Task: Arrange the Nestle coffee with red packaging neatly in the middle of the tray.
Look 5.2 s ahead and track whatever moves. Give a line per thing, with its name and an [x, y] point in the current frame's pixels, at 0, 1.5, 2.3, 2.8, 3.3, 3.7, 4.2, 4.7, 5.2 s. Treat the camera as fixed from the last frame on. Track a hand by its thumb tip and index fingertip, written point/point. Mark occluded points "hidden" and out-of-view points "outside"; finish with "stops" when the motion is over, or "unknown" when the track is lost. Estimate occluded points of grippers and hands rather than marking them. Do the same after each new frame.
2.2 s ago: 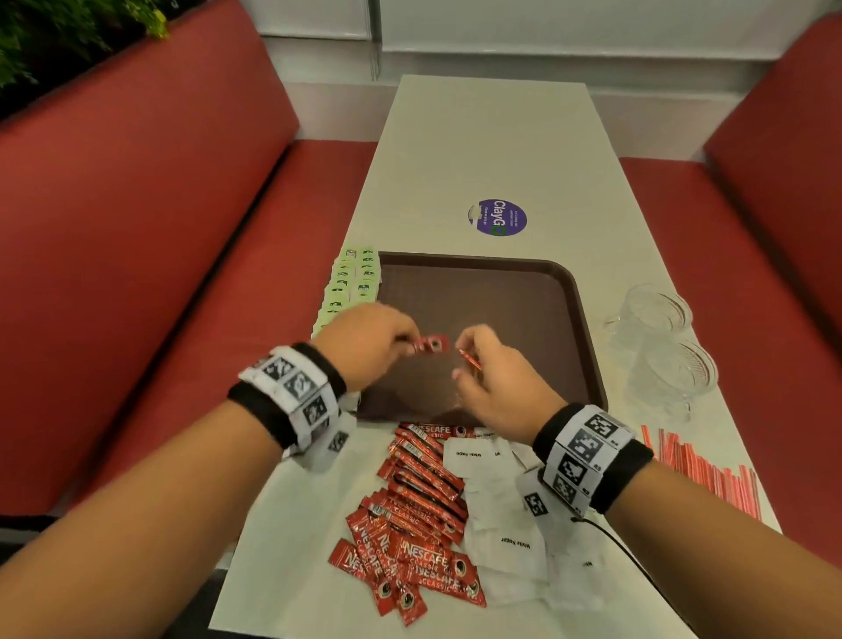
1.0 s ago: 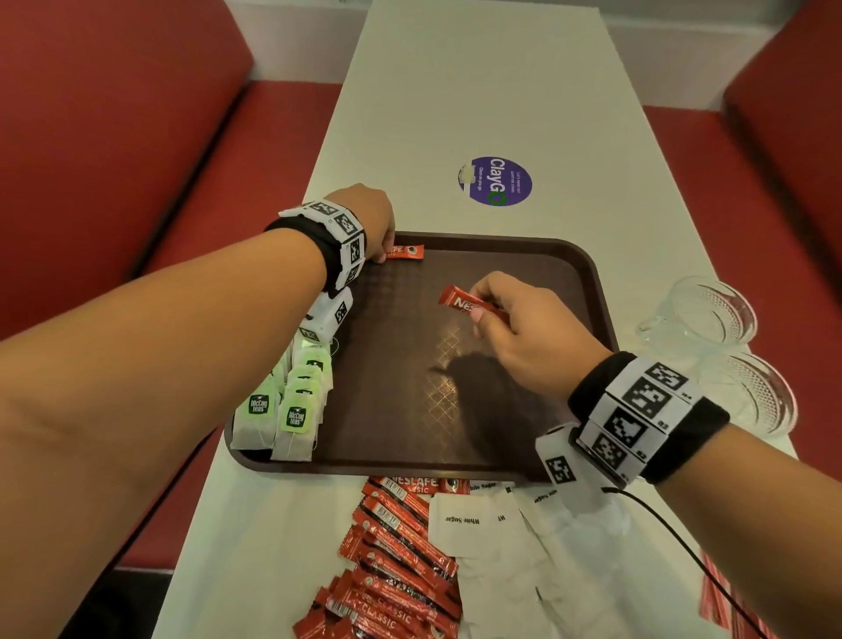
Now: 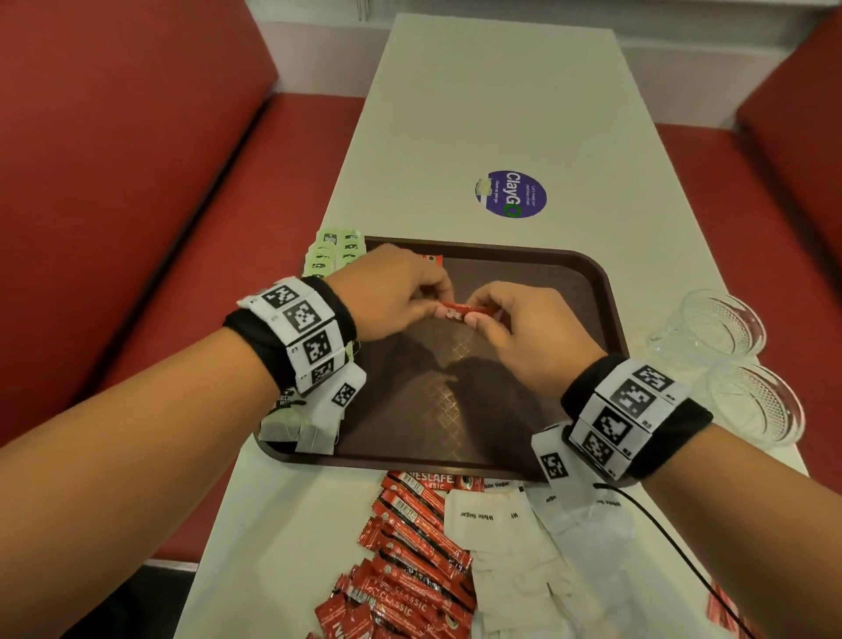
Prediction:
red Nescafe sachet: [463, 312] [410, 268] stops
red Nescafe sachet: hidden hidden hidden [417, 456] [405, 314] [423, 311] [421, 283] [410, 277] [410, 277]
red Nescafe sachet: hidden hidden hidden [472, 447] [490, 349] [480, 336] [483, 336] [470, 324] [440, 337]
left hand: [444, 310]/[448, 307] [395, 478]/[400, 470] [411, 553]/[424, 533] [394, 456]/[407, 451] [388, 316]/[393, 314] [405, 314]/[407, 309] [399, 286]/[404, 285] [459, 330]/[458, 329] [431, 365]/[419, 343]
right hand: [467, 316]/[463, 307] [413, 548]/[440, 522] [491, 513]/[467, 514] [440, 453]/[454, 470] [486, 355]/[477, 379] [482, 343]/[474, 359] [493, 344]/[471, 361] [471, 339]/[456, 323] [454, 342]/[447, 330]

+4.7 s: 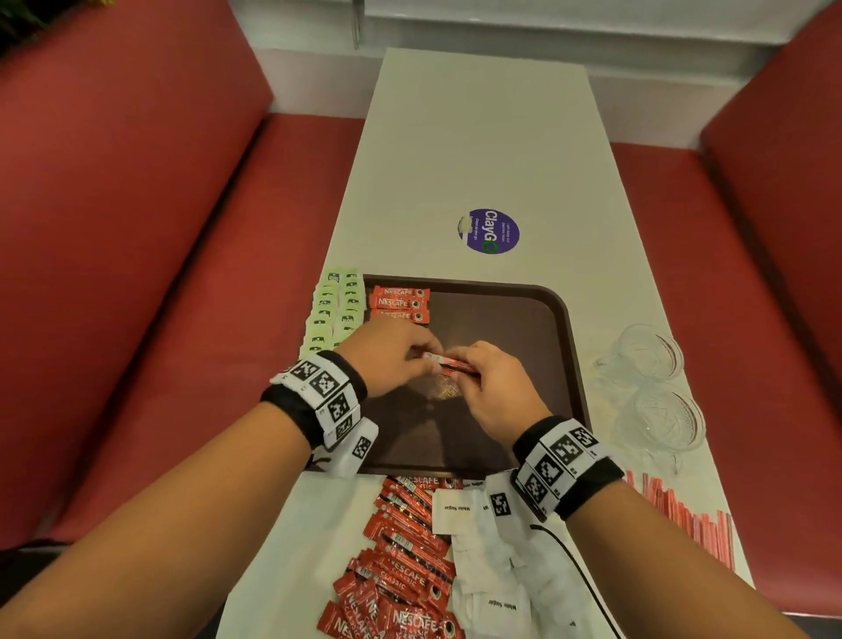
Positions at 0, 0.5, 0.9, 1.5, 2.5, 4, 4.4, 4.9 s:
red Nescafe sachet: [450, 362] [427, 375] [408, 346] [414, 332] [405, 329] stops
red Nescafe sachet: hidden hidden hidden hidden hidden [411, 476] [408, 458] [407, 382]
red Nescafe sachet: hidden hidden hidden hidden [443, 485] [436, 481] [423, 462] [448, 425]
left hand: [442, 365]/[442, 364] [420, 394]/[410, 377] [390, 351]/[390, 343] [400, 335]/[401, 329] [407, 518]/[406, 507] [397, 472]/[400, 465] [403, 451]/[409, 443] [394, 377]/[401, 372]
right hand: [451, 372]/[440, 358] [438, 376]/[432, 366] [425, 451]/[426, 429] [412, 503]/[444, 491] [457, 479]/[457, 474] [424, 475]/[431, 477] [424, 456]/[431, 467] [457, 414]/[458, 438]

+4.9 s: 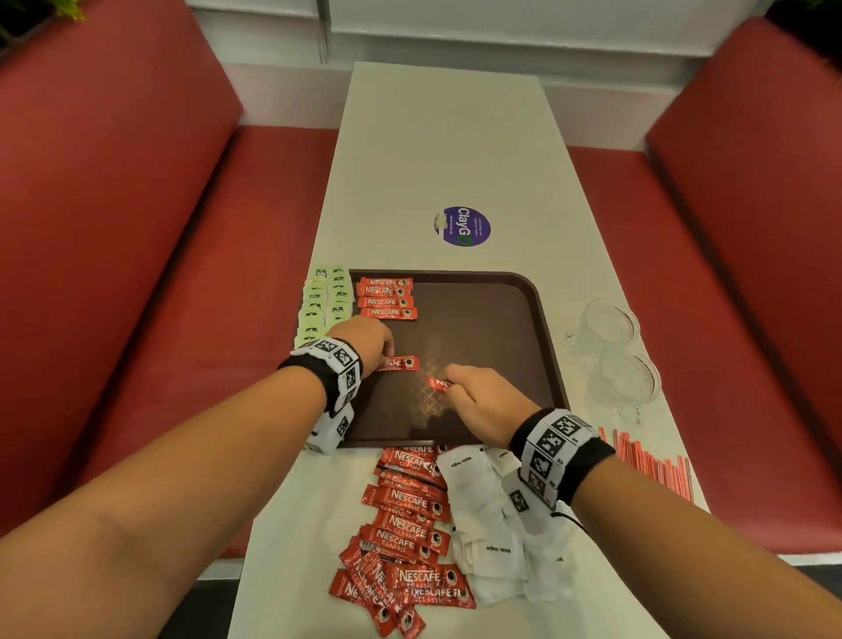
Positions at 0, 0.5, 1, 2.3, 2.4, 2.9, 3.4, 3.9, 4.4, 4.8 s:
red Nescafe sachet: [397, 364] [400, 337] [403, 320] [393, 318] stops
red Nescafe sachet: [441, 386] [433, 377] [432, 370] [401, 349] [402, 343] [409, 330] [392, 329] stops
red Nescafe sachet: hidden hidden hidden hidden hidden hidden hidden hidden [403, 452] [396, 376]
red Nescafe sachet: hidden hidden hidden hidden hidden hidden hidden [429, 447] [420, 435] [432, 400]
left hand: [385, 359]/[391, 355] [390, 337]/[391, 330] [409, 307]/[403, 307] [390, 356]/[389, 347] [387, 352]/[389, 346] [405, 347]/[401, 343] [402, 477]/[394, 457] [393, 475]/[394, 470] [394, 445]/[395, 440] [385, 376]/[391, 375]
right hand: [447, 382]/[449, 401] [439, 377]/[433, 380] [442, 371]/[434, 370] [421, 460]/[433, 456] [419, 466]/[435, 457] [419, 471]/[435, 459] [423, 463]/[436, 464] [449, 449]/[440, 450] [420, 441]/[428, 449] [424, 406]/[431, 400]

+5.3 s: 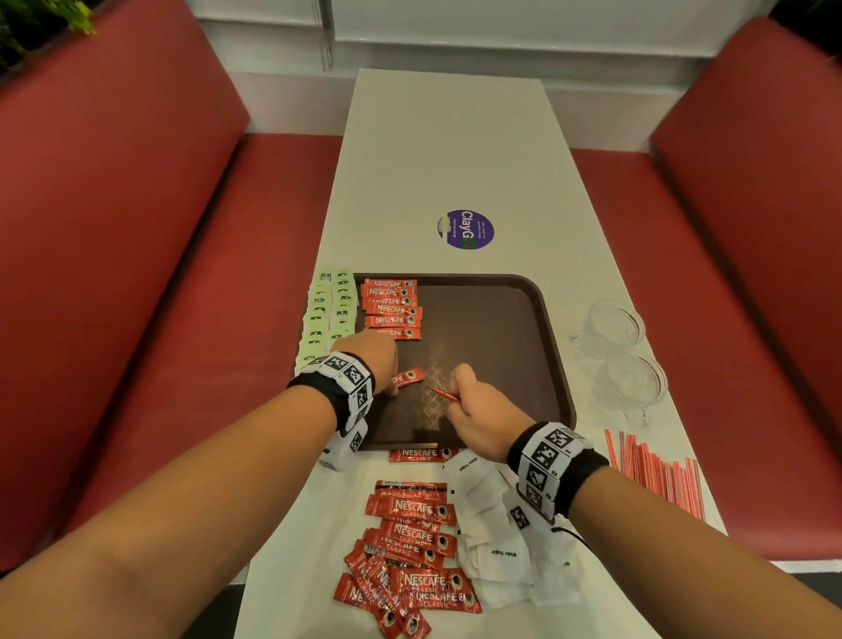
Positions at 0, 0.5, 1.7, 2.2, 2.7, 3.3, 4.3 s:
red Nescafe sachet: [405, 378] [406, 344] stops
red Nescafe sachet: [445, 394] [449, 379] [401, 374] [401, 381] [404, 366] [411, 357] [406, 355]
red Nescafe sachet: [420, 455] [420, 455] [420, 455] [420, 455] [416, 480] [407, 446] [431, 460]
left hand: [395, 388]/[385, 376] [385, 348]/[387, 339] [393, 366]/[391, 364] [399, 378]/[391, 374] [387, 369]/[390, 363] [398, 359]/[396, 364] [404, 470]/[400, 461]
right hand: [448, 402]/[452, 400] [452, 387]/[456, 389] [431, 429]/[428, 427] [442, 472]/[446, 465] [434, 469]/[442, 471] [419, 454]/[425, 452] [432, 474]/[432, 470]

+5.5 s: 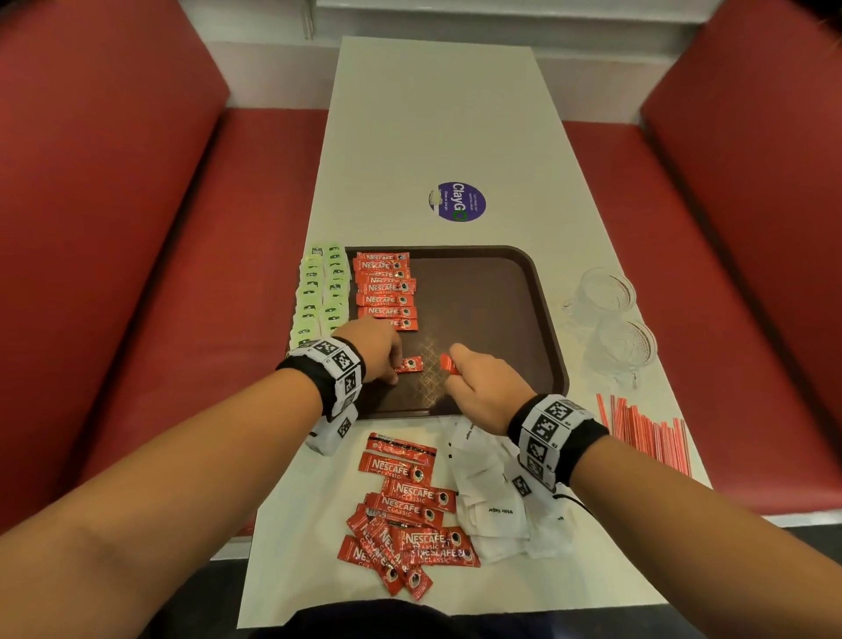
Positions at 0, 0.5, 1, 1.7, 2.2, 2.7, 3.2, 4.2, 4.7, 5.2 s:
red Nescafe sachet: [407, 365] [406, 335] [403, 334] stops
red Nescafe sachet: [447, 362] [440, 378] [438, 362] [403, 363] [404, 352] [408, 343] [397, 343] stops
red Nescafe sachet: [395, 468] [395, 468] [395, 468] [395, 468] [395, 468] [395, 468] [401, 468] [392, 370] [401, 376] [400, 352]
red Nescafe sachet: [401, 448] [401, 448] [401, 448] [401, 448] [394, 444] [410, 425] [432, 416] [450, 382] [457, 366] [450, 361]
left hand: [396, 375]/[396, 365] [391, 344]/[395, 339] [434, 369]/[421, 365] [395, 351]/[393, 352] [391, 355]/[391, 349] [400, 345]/[395, 350] [383, 466]/[386, 446] [371, 366]/[368, 371] [383, 385]/[382, 379] [374, 351]/[379, 356]
right hand: [446, 374]/[455, 381] [446, 381]/[447, 391] [437, 368]/[433, 369] [415, 428]/[419, 414] [412, 448]/[420, 435] [424, 435]/[433, 432] [460, 425]/[439, 418] [434, 384]/[445, 387] [465, 366]/[460, 375] [456, 366]/[453, 372]

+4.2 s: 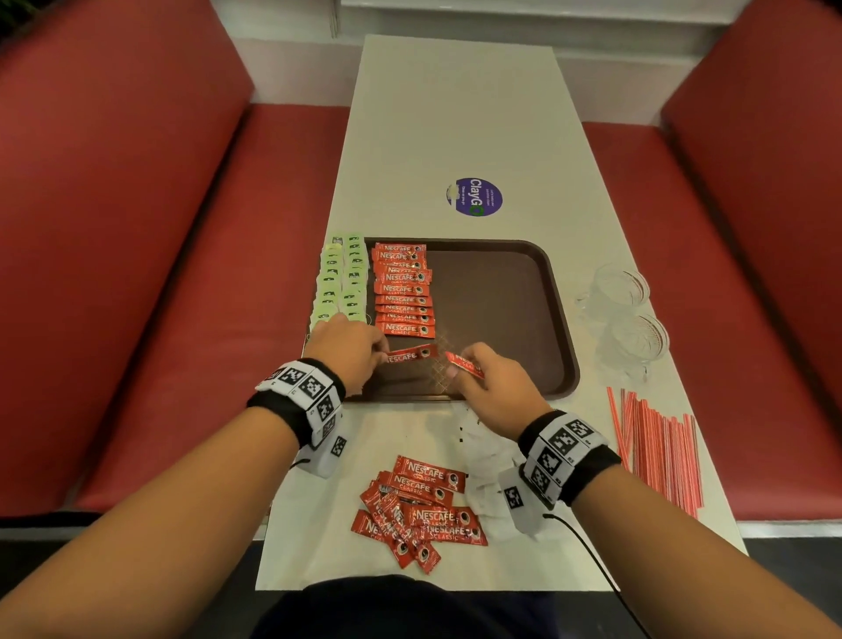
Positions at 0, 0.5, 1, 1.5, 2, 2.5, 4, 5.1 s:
red Nescafe sachet: [408, 354] [416, 362] [416, 339] stops
red Nescafe sachet: [464, 365] [471, 353] [464, 349] [447, 355] [417, 341] [416, 364] [414, 344] [414, 344]
red Nescafe sachet: [417, 489] [417, 489] [417, 489] [417, 489] [417, 489] [417, 489] [426, 465] [415, 366]
red Nescafe sachet: [430, 473] [430, 473] [430, 473] [430, 473] [430, 473] [426, 471] [457, 423] [474, 384]
left hand: [387, 350]/[385, 354] [398, 370]/[397, 364] [390, 337]/[395, 342] [437, 351]/[435, 350] [404, 343]/[402, 339] [403, 362]/[400, 354] [417, 461]/[416, 448] [406, 363]/[402, 355]
right hand: [448, 367]/[459, 371] [479, 353]/[474, 361] [470, 352]/[466, 358] [450, 357]/[455, 376] [444, 380]/[452, 342] [429, 476]/[435, 449] [436, 443]/[448, 429] [475, 388]/[483, 388]

